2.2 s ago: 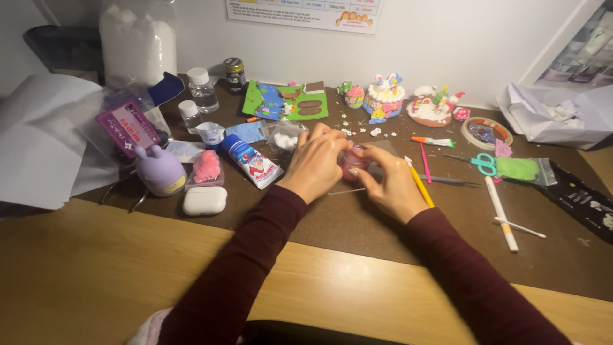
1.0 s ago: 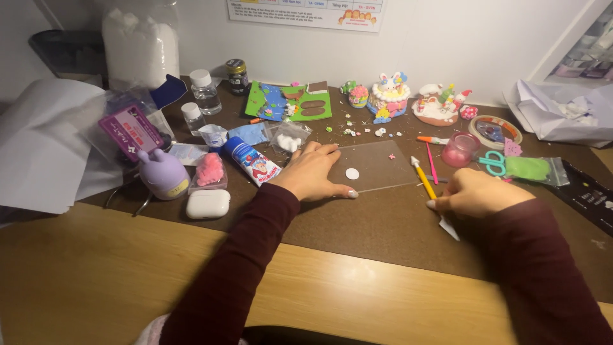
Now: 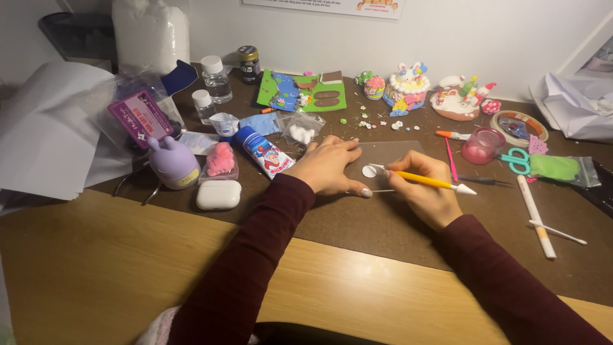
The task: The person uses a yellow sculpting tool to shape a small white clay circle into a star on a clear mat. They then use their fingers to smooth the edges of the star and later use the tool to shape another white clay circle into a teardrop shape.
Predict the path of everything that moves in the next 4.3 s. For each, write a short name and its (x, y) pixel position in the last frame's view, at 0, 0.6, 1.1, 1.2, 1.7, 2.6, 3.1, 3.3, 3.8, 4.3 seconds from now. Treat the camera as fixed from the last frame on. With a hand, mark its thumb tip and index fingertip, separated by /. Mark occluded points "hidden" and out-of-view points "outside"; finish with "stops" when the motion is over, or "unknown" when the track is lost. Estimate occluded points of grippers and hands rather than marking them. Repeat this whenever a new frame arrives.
yellow sculpting tool: (422, 179) (419, 183) (447, 172) (453, 170) (455, 173) (422, 196) (422, 198) (441, 194) (422, 212) (422, 207)
white clay circle: (369, 172) (369, 172) (369, 172) (369, 172) (373, 172) (375, 176) (375, 176) (378, 176) (383, 177) (387, 176)
left hand: (372, 194)/(359, 153) (372, 194)/(359, 153) (373, 194)/(359, 152) (373, 194)/(359, 152) (388, 193)/(355, 151) (377, 203)/(364, 159) (378, 204)/(364, 159) (386, 204)/(364, 160) (379, 196)/(369, 162) (385, 199)/(371, 164)
right hand: (389, 175)/(389, 170) (386, 176)/(386, 174) (406, 161)/(408, 158) (410, 158)/(412, 155) (414, 161)/(413, 156) (387, 187)/(389, 183) (390, 187)/(389, 185) (406, 183)/(405, 179) (395, 197)/(400, 196) (395, 191)/(400, 193)

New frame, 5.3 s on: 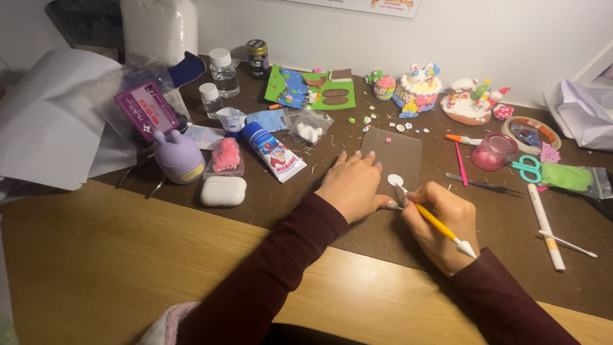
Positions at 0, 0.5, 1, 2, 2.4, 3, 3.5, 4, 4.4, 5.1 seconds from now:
yellow sculpting tool: (434, 221) (432, 224) (480, 180) (447, 147) (446, 147) (456, 149) (434, 146) (434, 148) (439, 141) (435, 139)
right hand: (408, 203)/(411, 202) (405, 204)/(409, 206) (438, 173)/(438, 168) (423, 161)/(425, 164) (423, 160)/(425, 163) (427, 161)/(423, 162) (415, 153)/(417, 164) (415, 155)/(418, 164) (422, 146)/(420, 157) (415, 148)/(419, 160)

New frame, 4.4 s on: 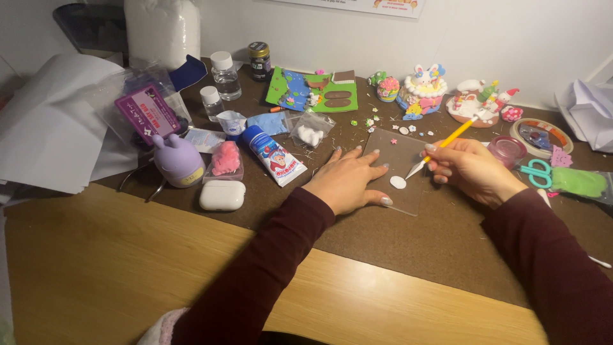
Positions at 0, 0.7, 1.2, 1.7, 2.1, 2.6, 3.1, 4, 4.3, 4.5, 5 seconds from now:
yellow sculpting tool: (443, 145) (439, 142) (479, 170) (483, 181) (460, 186) (456, 195) (461, 196) (464, 205) (464, 207) (462, 207) (459, 212)
right hand: (426, 149)/(424, 160) (418, 152)/(423, 164) (438, 175)/(441, 171) (439, 175)/(445, 185) (421, 182)/(425, 184) (420, 186)/(421, 188) (424, 186)/(426, 189) (427, 192)/(435, 204) (425, 194)/(435, 205) (425, 194)/(434, 204) (423, 197)/(428, 204)

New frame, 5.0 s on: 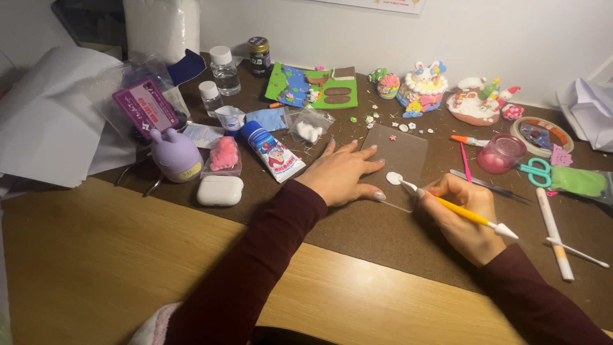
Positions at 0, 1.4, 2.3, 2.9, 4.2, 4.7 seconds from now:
yellow sculpting tool: (458, 210) (478, 179) (481, 192) (475, 152) (469, 175) (434, 150)
left hand: (384, 196)/(383, 165) (382, 195)/(384, 165) (386, 199)/(382, 165) (385, 206)/(381, 169) (379, 207)/(383, 163) (408, 218)/(367, 141)
right hand: (421, 194)/(427, 202) (446, 176)/(445, 170) (450, 177)/(449, 180) (444, 155)/(438, 148) (431, 169)/(435, 164) (423, 136)/(419, 127)

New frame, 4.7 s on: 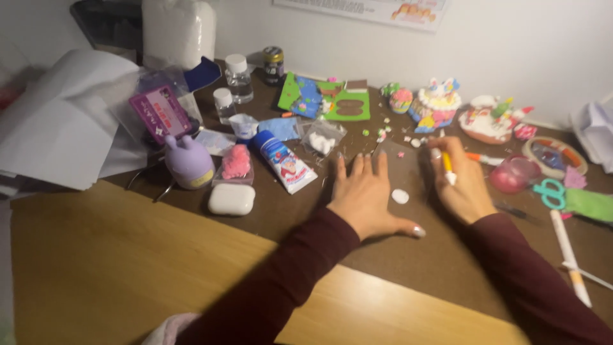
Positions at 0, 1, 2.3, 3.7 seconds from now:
yellow sculpting tool: (446, 164) (434, 166) (430, 162) (432, 161)
clear plastic mat: (398, 182) (400, 202) stops
white clay circle: (399, 196) (375, 198) stops
left hand: (421, 233)/(380, 153) (362, 229)/(382, 161) (361, 225)/(379, 165) (361, 225)/(378, 166)
right hand: (436, 150)/(432, 140) (413, 169)/(405, 160) (410, 172)/(408, 176) (410, 172)/(412, 176)

